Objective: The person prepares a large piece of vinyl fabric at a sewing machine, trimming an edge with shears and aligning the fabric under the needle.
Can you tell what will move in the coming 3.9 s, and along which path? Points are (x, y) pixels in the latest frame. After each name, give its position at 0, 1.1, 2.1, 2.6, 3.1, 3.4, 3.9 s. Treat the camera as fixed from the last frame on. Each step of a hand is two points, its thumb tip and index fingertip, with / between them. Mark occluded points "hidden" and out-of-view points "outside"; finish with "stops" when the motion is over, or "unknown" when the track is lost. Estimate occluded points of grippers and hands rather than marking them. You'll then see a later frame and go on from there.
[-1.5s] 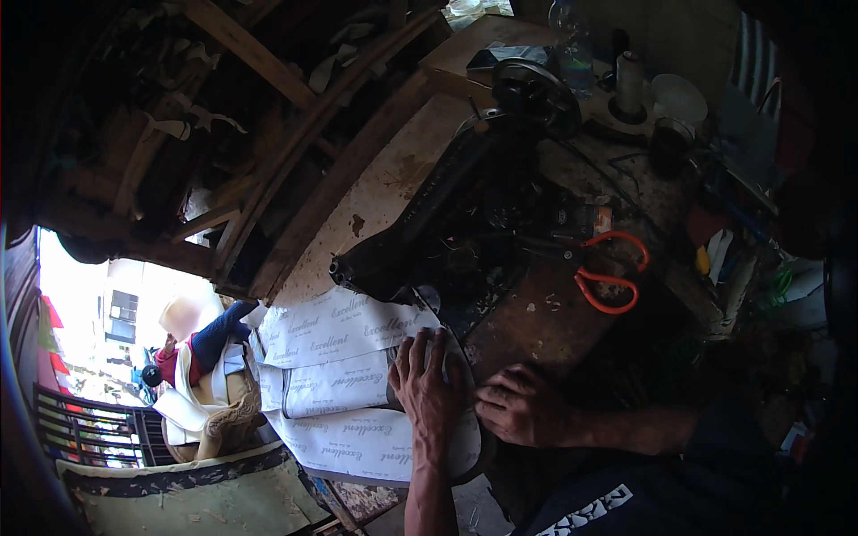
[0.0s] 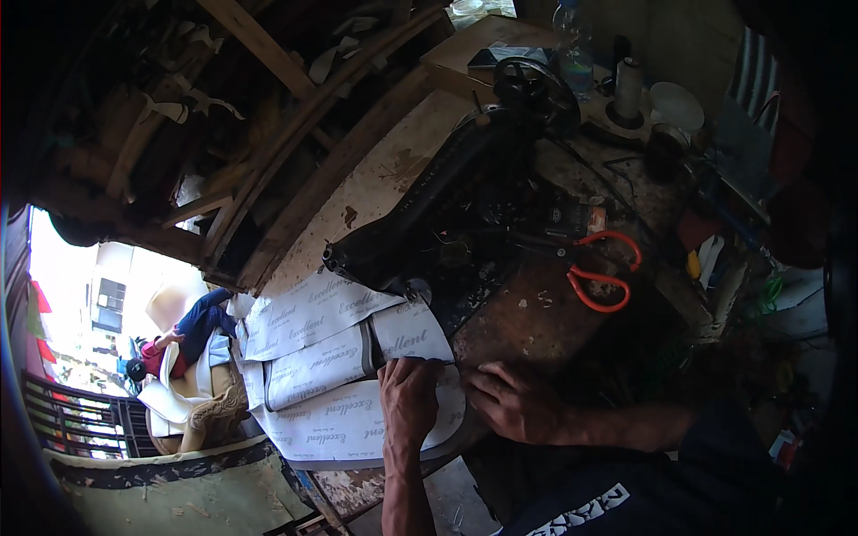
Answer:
white-backed printed vinyl fabric: (343, 374) (346, 373) (344, 371) (341, 365) (340, 356) stops
left hand: (433, 372)/(439, 364) (443, 365)/(442, 358) (427, 377)/(434, 362) (426, 360)/(430, 348) (418, 343)/(421, 333) (420, 336)/(421, 329) (419, 332)/(420, 324)

